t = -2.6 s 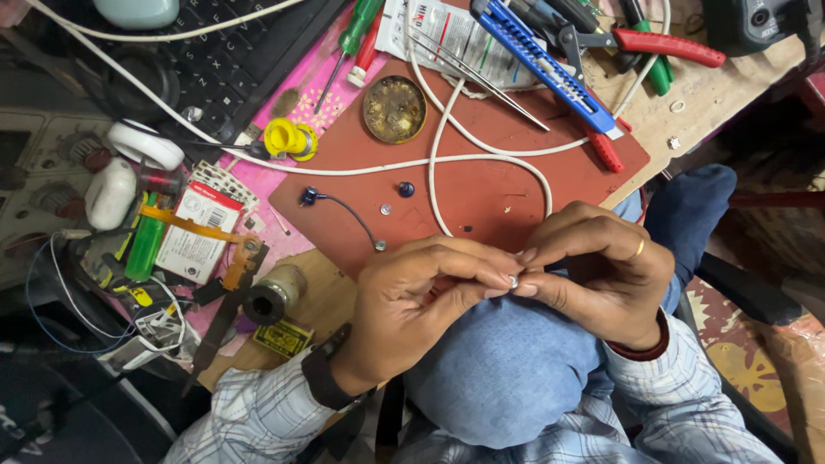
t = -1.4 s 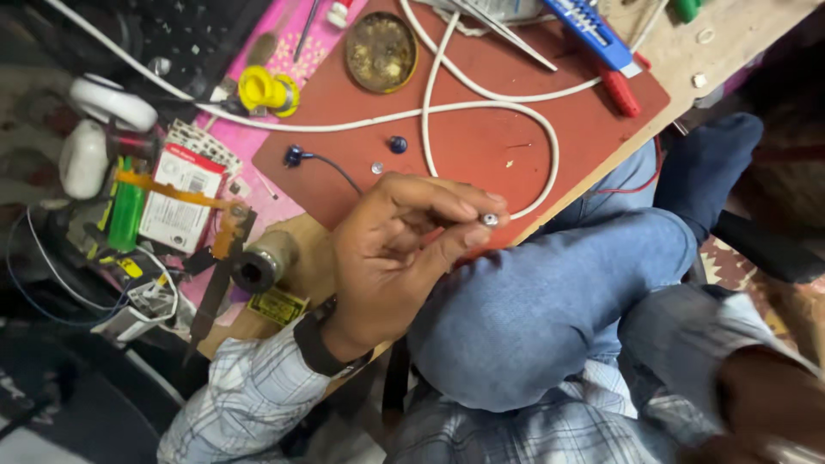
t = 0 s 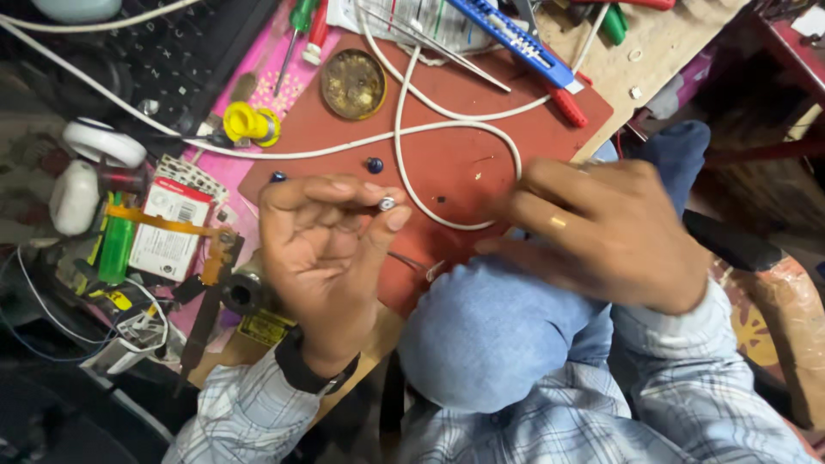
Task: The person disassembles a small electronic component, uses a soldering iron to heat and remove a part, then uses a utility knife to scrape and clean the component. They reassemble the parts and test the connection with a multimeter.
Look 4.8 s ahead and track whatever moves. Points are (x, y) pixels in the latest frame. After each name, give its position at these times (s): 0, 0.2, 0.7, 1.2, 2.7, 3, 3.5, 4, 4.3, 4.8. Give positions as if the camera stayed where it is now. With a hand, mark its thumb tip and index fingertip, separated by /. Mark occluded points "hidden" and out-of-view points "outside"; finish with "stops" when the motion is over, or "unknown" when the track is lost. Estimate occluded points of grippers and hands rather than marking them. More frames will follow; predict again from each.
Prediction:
small round silver earphone driver: (387, 204) (413, 211) (445, 211) (453, 212) (457, 218) (458, 217) (457, 215) (449, 210) (440, 211) (434, 198)
left hand: (398, 214)/(345, 200) (416, 222)/(365, 206) (444, 224)/(413, 198) (451, 226)/(417, 197) (455, 232)/(419, 196) (454, 231)/(420, 196) (454, 231)/(423, 197) (448, 229)/(423, 197) (446, 227)/(420, 197) (424, 213)/(417, 192)
right hand: (514, 256)/(525, 219) (510, 229)/(510, 207) (527, 195)/(527, 171) (491, 231)/(493, 210) (480, 231)/(487, 212) (480, 230)/(488, 211) (485, 228)/(497, 210) (503, 252)/(514, 235) (548, 258)/(543, 230) (570, 229)/(544, 210)

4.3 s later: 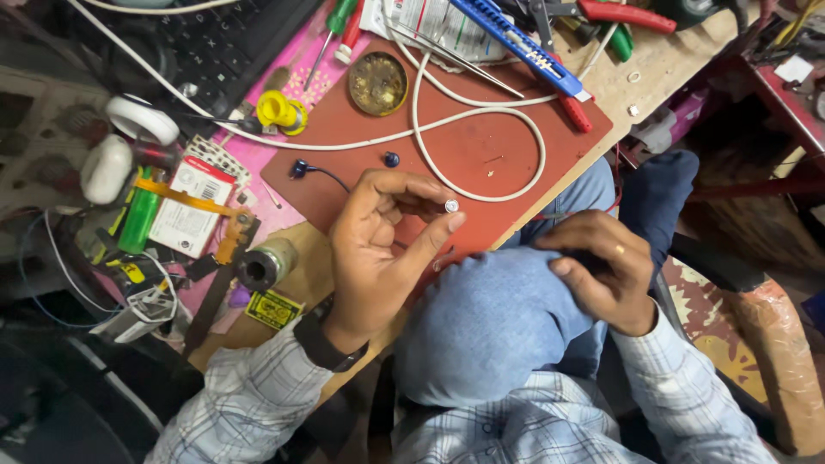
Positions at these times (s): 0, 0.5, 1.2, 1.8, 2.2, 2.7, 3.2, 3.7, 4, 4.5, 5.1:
small round silver earphone driver: (451, 206) (447, 197) hidden hidden hidden (432, 212) stops
left hand: (455, 222)/(433, 192) (437, 206)/(432, 186) (440, 213)/(449, 195) (413, 215)/(434, 177) (426, 207)/(436, 173) (437, 202)/(436, 165) (438, 203)/(440, 173) (441, 202)/(441, 177) (446, 205)/(446, 181) (440, 197)/(436, 177) (447, 209)/(447, 191)
right hand: (548, 261)/(543, 235) (569, 237)/(544, 222) (575, 236)/(562, 215) (561, 211)/(559, 207) (602, 81)/(659, 32) (605, 86)/(604, 58) (667, 117)/(657, 99) (606, 81)/(615, 22) (607, 82)/(600, 59) (665, 211)/(676, 202) outside

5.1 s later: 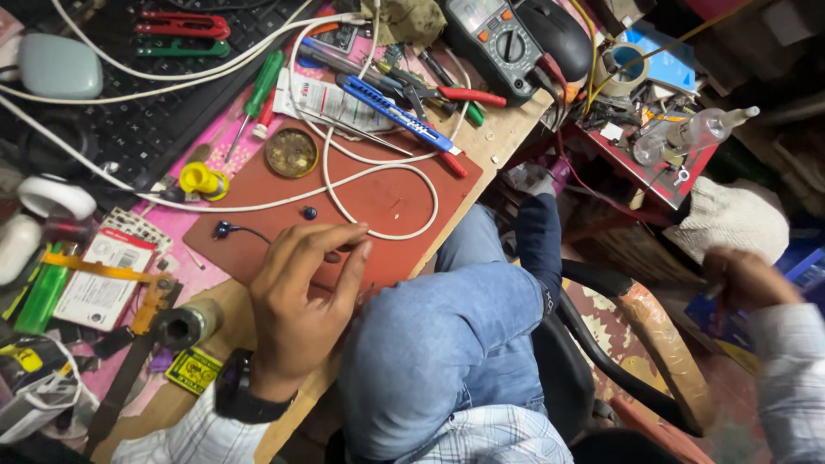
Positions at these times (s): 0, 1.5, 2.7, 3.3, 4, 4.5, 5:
red multimeter probe: (719, 307) (312, 232) (347, 313) (327, 326) (344, 316) stops
black multimeter probe: hidden hidden (379, 242) (420, 279) (439, 297) (433, 293) (429, 291)
left hand: (361, 247)/(357, 229) (336, 250)/(324, 234) (375, 320)/(365, 291) (357, 303)/(334, 283) (375, 301)/(357, 278) stops
right hand: (682, 232)/(683, 255) (463, 306)/(473, 267) (355, 243)/(347, 228) (395, 271)/(394, 258) (407, 293)/(415, 272) (400, 292)/(403, 263) (397, 290)/(401, 262)

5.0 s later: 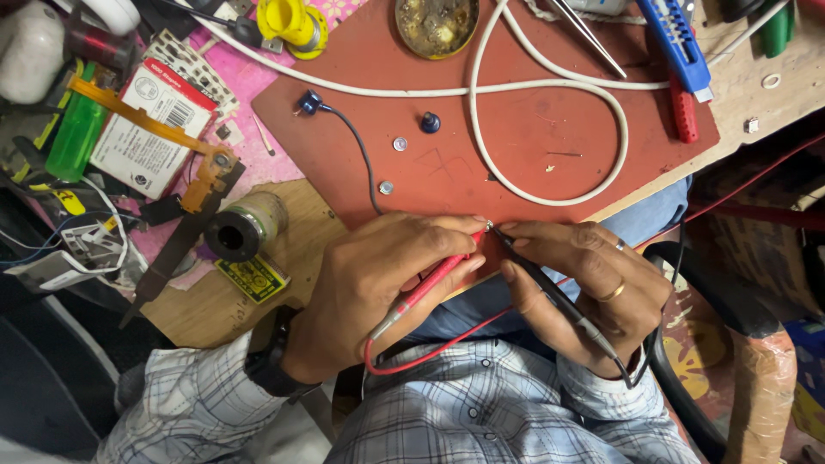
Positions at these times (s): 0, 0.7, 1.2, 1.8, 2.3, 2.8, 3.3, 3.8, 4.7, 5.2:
left hand: (476, 275)/(473, 241) (474, 276)/(470, 239) (474, 279)/(472, 238) (474, 279)/(472, 239) (476, 278)/(474, 238) (476, 280)/(471, 241) (473, 278)/(470, 239) (470, 280)/(471, 239) (467, 281)/(471, 238) (457, 274)/(465, 236)

